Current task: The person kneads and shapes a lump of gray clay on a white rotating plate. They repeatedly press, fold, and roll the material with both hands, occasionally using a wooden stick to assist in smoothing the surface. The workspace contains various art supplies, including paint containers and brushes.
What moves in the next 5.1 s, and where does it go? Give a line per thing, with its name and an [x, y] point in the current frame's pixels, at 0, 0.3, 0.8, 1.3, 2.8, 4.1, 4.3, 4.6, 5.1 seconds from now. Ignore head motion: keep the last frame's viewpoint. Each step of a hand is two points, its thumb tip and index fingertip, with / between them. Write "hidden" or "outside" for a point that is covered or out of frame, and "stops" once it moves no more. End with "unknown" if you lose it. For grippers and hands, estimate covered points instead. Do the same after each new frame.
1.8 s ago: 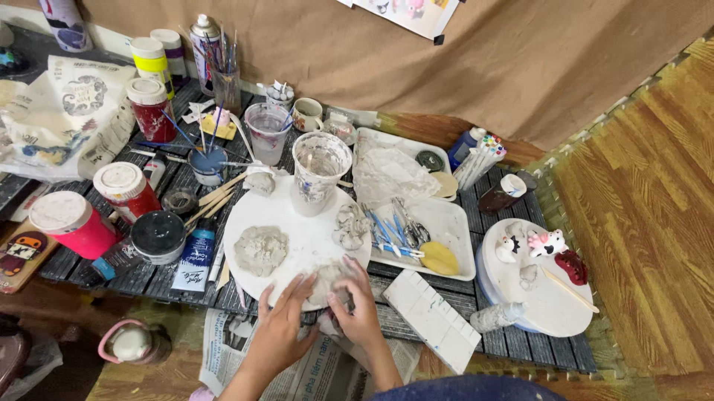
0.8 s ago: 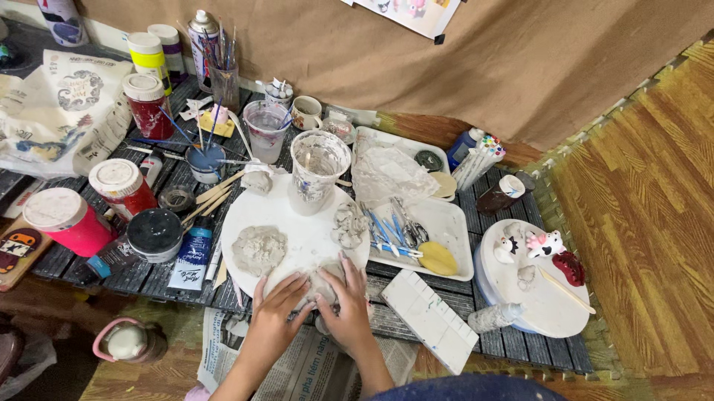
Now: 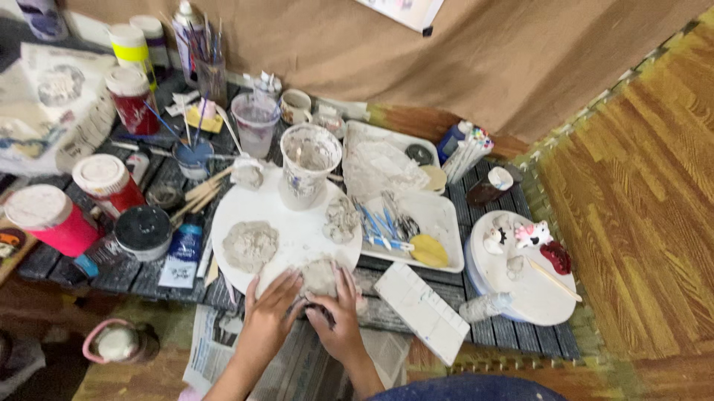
flat gray clay disc: [318, 277] [321, 281] [310, 282] [306, 283] [293, 276] [295, 293] stops
left hand: [301, 306]/[299, 281] [303, 309]/[301, 285] [286, 303]/[284, 279] [317, 309]/[300, 267] [298, 296]/[288, 260] [310, 254]/[326, 233] [308, 250]/[311, 230] [317, 247]/[314, 224] [298, 244]/[306, 243]
right hand: [309, 312]/[310, 299] [328, 297]/[338, 271] [319, 299]/[323, 294] [335, 297]/[321, 285] [313, 303]/[314, 285] [325, 302]/[321, 292] stops

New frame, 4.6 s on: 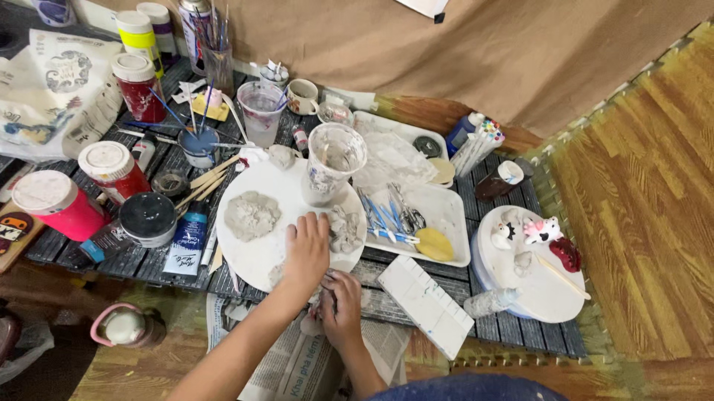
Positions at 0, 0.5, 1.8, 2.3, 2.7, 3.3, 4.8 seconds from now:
flat gray clay disc: [279, 275] [279, 275] [276, 271] [187, 257] [206, 267] [254, 287] [264, 289]
wooden stick: [326, 154] [326, 154] [326, 154] hidden hidden hidden [265, 154]
left hand: [319, 238]/[316, 215] [300, 235]/[308, 234] [277, 268]/[292, 262] [194, 255]/[193, 241] [209, 263]/[214, 254] [232, 287]/[246, 275] [244, 285]/[260, 273]
right hand: [326, 292]/[326, 283] [324, 291]/[324, 279] [320, 294]/[327, 272] [347, 269]/[347, 252] [339, 261]/[339, 243] [271, 168]/[268, 158] [276, 131]/[271, 122]

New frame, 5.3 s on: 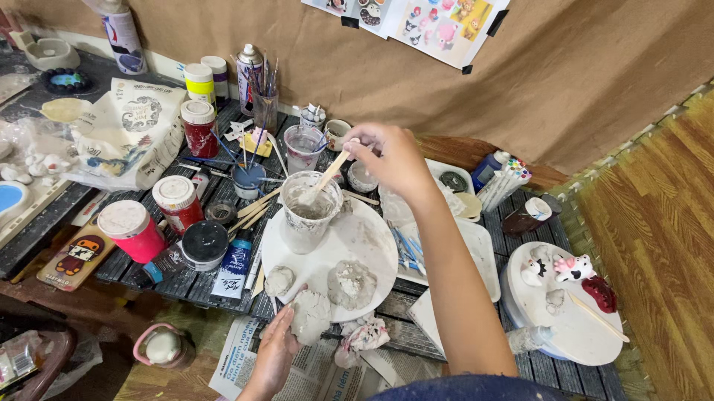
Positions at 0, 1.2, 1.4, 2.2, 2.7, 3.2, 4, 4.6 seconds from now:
clay-smeared plastic cup: [308, 211] [308, 211] [308, 211] [308, 211] [329, 209] [347, 277] [352, 280] [346, 256]
flat gray clay disc: [309, 315] [292, 282] [328, 257] [377, 242] stops
wooden stick: [328, 176] [366, 310] [370, 307] [441, 316] [427, 310] [369, 275] [351, 272] [382, 286]
left hand: [289, 309]/[302, 299] [273, 284]/[281, 267] [312, 263]/[316, 246] [348, 276]/[346, 267] [352, 240]/[323, 183] [354, 294]/[344, 241] [355, 298]/[351, 242] [356, 281]/[340, 225]
right hand: [349, 146]/[347, 142] [385, 328]/[377, 325] [391, 323]/[385, 320] [452, 335]/[450, 329] [455, 330]/[444, 322] [387, 297]/[387, 278] [365, 282]/[360, 272] [424, 304]/[417, 294]

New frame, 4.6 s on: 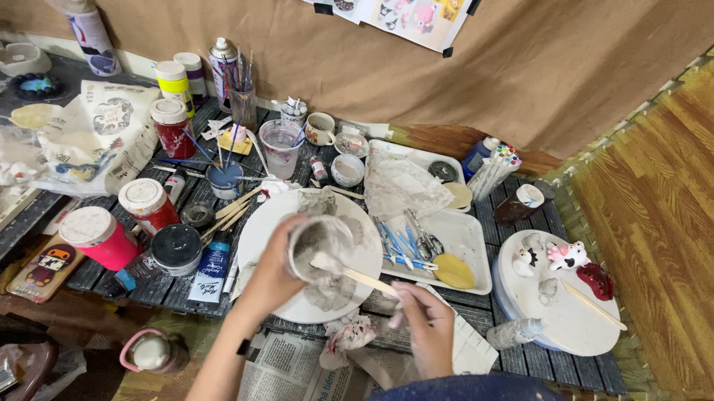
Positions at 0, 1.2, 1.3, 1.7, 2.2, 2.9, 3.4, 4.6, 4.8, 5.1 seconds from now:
clay-smeared plastic cup: [320, 250] [282, 195] stops
wooden stick: [363, 278] [352, 290] [350, 291] [359, 292] [346, 283] [359, 267] [351, 285] [363, 285] [372, 288] [378, 284]
left hand: [329, 276]/[309, 218] [307, 294]/[302, 267] [307, 296]/[304, 271] [306, 299]/[306, 271] [308, 302]/[306, 271] [327, 319]/[304, 268] [325, 317]/[303, 268] [325, 313]/[296, 264] stops
right hand: [403, 296]/[396, 285] [370, 302]/[363, 285] [368, 304]/[363, 288] [363, 298]/[362, 291] [370, 295]/[366, 288] [378, 278]/[375, 271] [371, 300]/[367, 291] [388, 295]/[382, 288] [392, 297]/[384, 293] [396, 296]/[384, 288]

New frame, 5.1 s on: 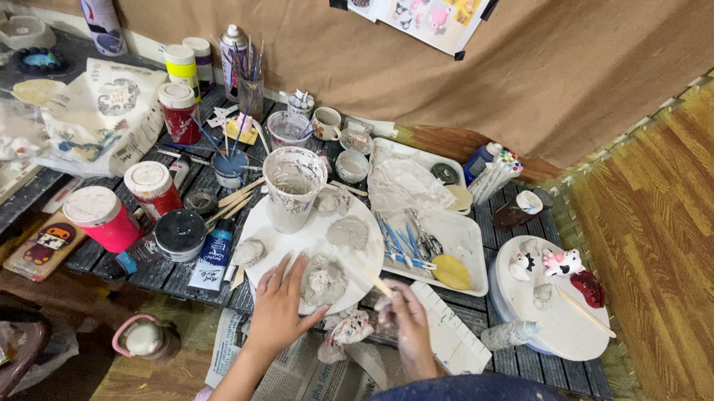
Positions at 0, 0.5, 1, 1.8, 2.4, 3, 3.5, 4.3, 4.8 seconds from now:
flat gray clay disc: [348, 233] [348, 233] [351, 243] [314, 280] [312, 282] [309, 282] [330, 279] [330, 276] [324, 285]
wooden stick: [377, 282] [333, 238] [273, 180] stops
left hand: [325, 308]/[300, 258] [323, 307]/[297, 258] [320, 311]/[298, 257] [319, 314]/[296, 257] [313, 313]/[299, 261] [311, 323]/[296, 261] [327, 273]/[326, 253] [337, 285]/[335, 264] [310, 278]/[315, 255]
right hand: [395, 294]/[383, 286] [354, 199]/[357, 171] [351, 250]/[367, 234] [315, 292]/[313, 273] [311, 306]/[307, 286] [302, 306]/[313, 263] [343, 276]/[346, 249] [345, 275]/[350, 248] [349, 278]/[348, 259]

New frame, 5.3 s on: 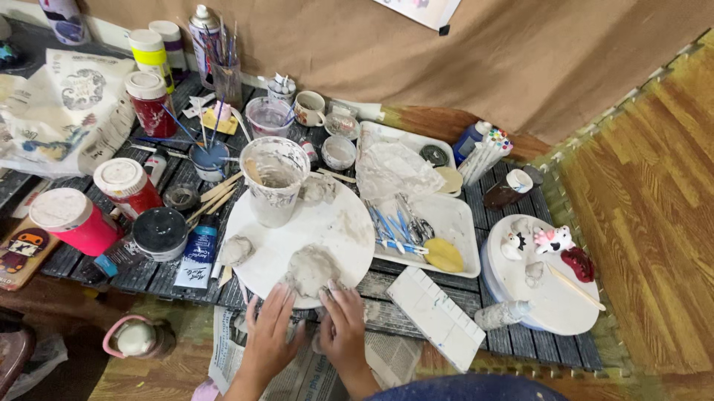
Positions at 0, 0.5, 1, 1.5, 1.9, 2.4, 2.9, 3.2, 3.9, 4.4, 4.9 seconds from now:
left hand: [301, 323]/[291, 294] [301, 324]/[300, 298] [295, 313]/[300, 297] [290, 313]/[298, 295] [304, 308]/[286, 285] [307, 298]/[282, 256] [303, 302]/[289, 250] [305, 304]/[296, 263] [306, 302]/[305, 271] stops
right hand: [328, 312]/[325, 293] [323, 322]/[320, 299] [323, 320]/[321, 296] [326, 317]/[316, 299] [335, 294]/[337, 281] [325, 286]/[332, 241] [326, 287]/[328, 256] [336, 282]/[327, 271] [337, 292]/[332, 288] [333, 294]/[326, 286] [333, 301]/[325, 294]

